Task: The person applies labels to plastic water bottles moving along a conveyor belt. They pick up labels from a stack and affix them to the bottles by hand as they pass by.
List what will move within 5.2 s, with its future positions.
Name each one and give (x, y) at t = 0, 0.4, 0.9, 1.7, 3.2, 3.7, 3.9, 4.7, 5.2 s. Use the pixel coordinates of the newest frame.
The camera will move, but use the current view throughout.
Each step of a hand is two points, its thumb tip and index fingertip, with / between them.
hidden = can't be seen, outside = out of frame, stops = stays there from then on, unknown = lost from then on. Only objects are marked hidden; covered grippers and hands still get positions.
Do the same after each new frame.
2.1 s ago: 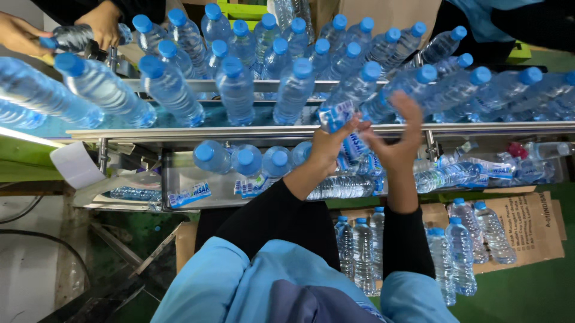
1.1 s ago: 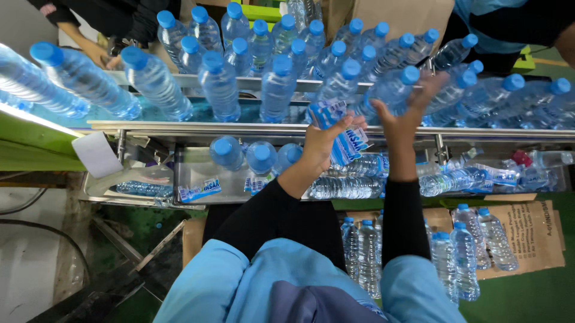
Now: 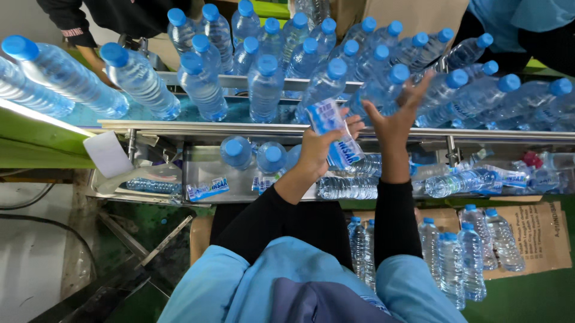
stack of blue and white labels: (335, 135) (335, 138) (327, 137) (322, 140) (318, 132) (322, 143) (332, 140) (304, 195) (259, 229)
blue and white sleeve label: hidden (362, 111) (377, 79) hidden hidden hidden hidden hidden hidden
blue and white sleeve label: hidden hidden hidden hidden (337, 143) (401, 79) (407, 94) hidden hidden
left hand: (347, 133)/(348, 112) (352, 130)/(345, 121) (338, 120)/(342, 120) (347, 128)/(339, 128) (337, 124)/(335, 125) (334, 136)/(340, 122) (347, 129)/(349, 122) (305, 187)/(317, 186) (261, 210)/(272, 216)
right hand: (361, 97)/(435, 72) (366, 117)/(371, 120) (386, 82)/(380, 77) (356, 133)/(387, 94) (346, 151)/(351, 150) (396, 70)/(404, 61) (391, 97)/(464, 66) (425, 70)/(434, 69) (436, 85)/(501, 80)

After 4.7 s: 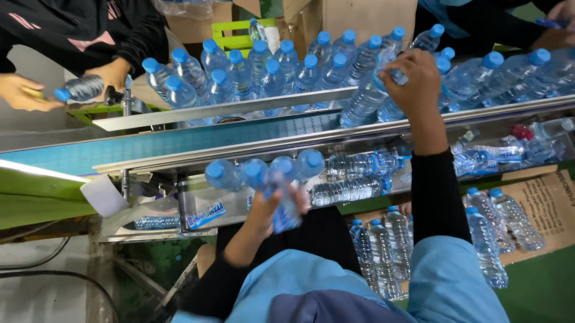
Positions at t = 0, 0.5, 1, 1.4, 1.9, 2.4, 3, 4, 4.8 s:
stack of blue and white labels: (282, 202) (260, 246) (283, 236) (286, 229) (285, 233) (282, 232) (282, 232) (208, 151) (208, 148)
clear water bottle with blue cap: (306, 167) (306, 167) (306, 167) (306, 167) (306, 167) (306, 167) (306, 167) (306, 167) (308, 153)
clear water bottle with blue cap: (224, 175) (224, 175) (224, 175) (224, 175) (224, 175) (224, 175) (224, 175) (227, 169) (229, 163)
left hand: (280, 195)/(294, 192) (259, 227)/(272, 231) (288, 219)/(297, 226) (292, 212)/(297, 218) (291, 216)/(295, 222) (286, 215)/(291, 220) (287, 214)/(291, 220) (221, 148)/(209, 139) (222, 139)/(210, 139)
right hand: (379, 69)/(388, 66) (399, 80)/(456, 64) (325, 209)/(325, 209) (289, 219)/(292, 225) (290, 222)/(290, 222) (286, 223)/(287, 223) (288, 222)/(287, 223) (298, 164)/(320, 130) (296, 164)/(317, 141)

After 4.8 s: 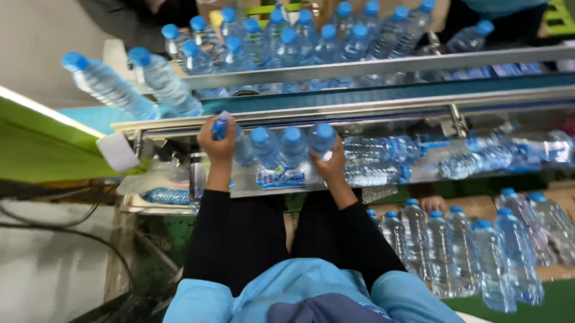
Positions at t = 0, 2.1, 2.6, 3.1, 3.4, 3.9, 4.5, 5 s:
stack of blue and white labels: (220, 127) (204, 156) (209, 149) (210, 143) (207, 148) (164, 192) (170, 205) (264, 192)
clear water bottle with blue cap: (322, 142) (522, 196) (563, 224) hidden hidden hidden (565, 220) (565, 220)
clear water bottle with blue cap: (241, 146) (228, 157) (230, 156) (232, 156) (221, 155) (181, 182) (196, 173) (196, 173)
clear water bottle with blue cap: (264, 148) (264, 148) (264, 148) (264, 148) (264, 148) (195, 173) (229, 193) (229, 193)
clear water bottle with blue cap: (292, 147) (292, 147) (292, 147) (292, 147) (292, 147) (236, 159) (262, 157) (262, 157)
left hand: (233, 119)/(223, 118) (220, 151)/(197, 148) (228, 139)/(209, 137) (227, 137)/(211, 133) (216, 144)/(202, 137) (170, 190)/(160, 187) (176, 199)/(163, 196) (279, 181)/(273, 177)
right hand: (308, 153)/(333, 131) (492, 196)/(537, 194) (553, 231)/(565, 232) (482, 178)/(487, 151) (360, 194)/(368, 158) (208, 175)/(203, 148) (247, 196)/(249, 174) (279, 188)/(282, 177)

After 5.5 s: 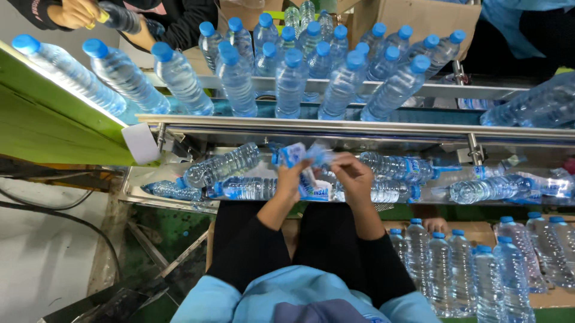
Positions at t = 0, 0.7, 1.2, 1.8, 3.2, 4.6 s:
stack of blue and white labels: (298, 168) (316, 167) (342, 152) (338, 158) (321, 165) (323, 148)
blue and white sleeve label: (322, 156) (407, 72) (431, 92) hidden hidden hidden
left hand: (318, 159)/(309, 161) (324, 160)/(332, 150) (364, 140)/(362, 141) (347, 142)/(356, 150) (327, 145)/(339, 153) (335, 138)/(336, 133)
right hand: (328, 164)/(331, 164) (396, 72)/(417, 48) (357, 149)/(381, 123) (394, 71)/(396, 70) (375, 67)/(384, 50) (358, 107)/(430, 82)

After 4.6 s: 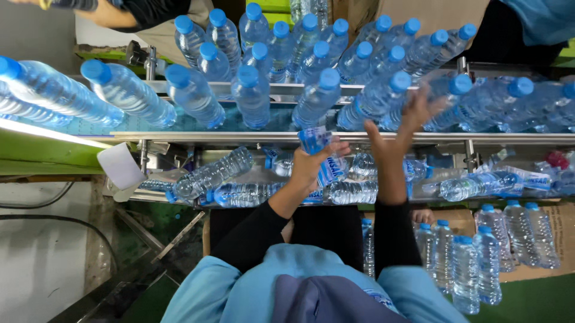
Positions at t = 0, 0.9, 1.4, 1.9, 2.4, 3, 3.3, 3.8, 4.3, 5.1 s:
stack of blue and white labels: (323, 155) (330, 154) (321, 150) (331, 154) (330, 147) (335, 151) (332, 151) (325, 152) (323, 148) (332, 153)
blue and white sleeve label: hidden hidden hidden (373, 87) (395, 104) hidden hidden hidden hidden hidden
blue and white sleeve label: hidden hidden hidden hidden hidden hidden hidden (349, 85) (375, 104) hidden
blue and white sleeve label: hidden hidden hidden hidden hidden hidden hidden hidden (346, 148) (390, 99)
left hand: (336, 147)/(337, 139) (338, 134)/(344, 141) (339, 137)/(336, 138) (338, 134)/(347, 143) (350, 141)/(343, 139) (351, 141)/(353, 138) (355, 139)/(349, 139) (336, 140)/(341, 133) (339, 134)/(336, 143) (345, 145)/(349, 139)
right hand: (363, 120)/(444, 101) (356, 97)/(357, 99) (348, 128)/(411, 94) (370, 84)/(377, 75) (353, 143)/(366, 138) (384, 90)/(434, 64) (359, 141)/(380, 132) (342, 87)/(356, 69) (361, 137)/(367, 141) (369, 101)/(451, 86)

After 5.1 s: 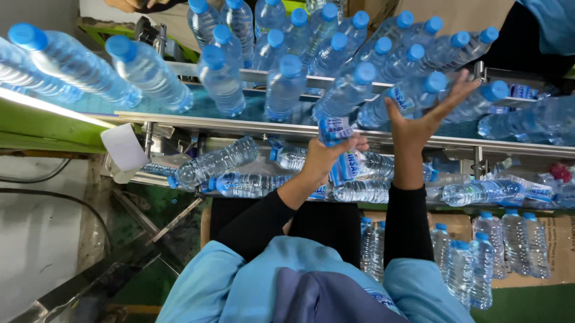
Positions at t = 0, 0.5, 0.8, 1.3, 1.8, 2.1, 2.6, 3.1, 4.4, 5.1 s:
stack of blue and white labels: (341, 149) (341, 146) (344, 155) (354, 154) (360, 150) (359, 156) (359, 160) (357, 150) (356, 157) (346, 149)
blue and white sleeve label: hidden (381, 144) (462, 78) (525, 96) (525, 96) hidden hidden hidden hidden hidden
blue and white sleeve label: hidden hidden hidden hidden hidden (459, 79) (452, 96) (478, 111) hidden hidden
blue and white sleeve label: hidden hidden hidden hidden hidden hidden hidden hidden (476, 93) (463, 111)
left hand: (356, 141)/(360, 136) (359, 138)/(351, 146) (357, 135)/(363, 145) (366, 152)/(375, 139) (381, 139)/(374, 146) (375, 134)/(378, 146) (371, 141)/(379, 150) (382, 144)/(372, 143) (371, 145)/(376, 149) (369, 142)/(359, 142)
right hand: (384, 98)/(472, 88) (388, 138)/(391, 145) (452, 86)/(457, 81) (465, 95)/(505, 85) (390, 147)/(410, 138) (457, 98)/(461, 101) (449, 91)/(486, 71) (381, 150)/(392, 143) (456, 107)/(461, 107) (370, 151)/(396, 146)

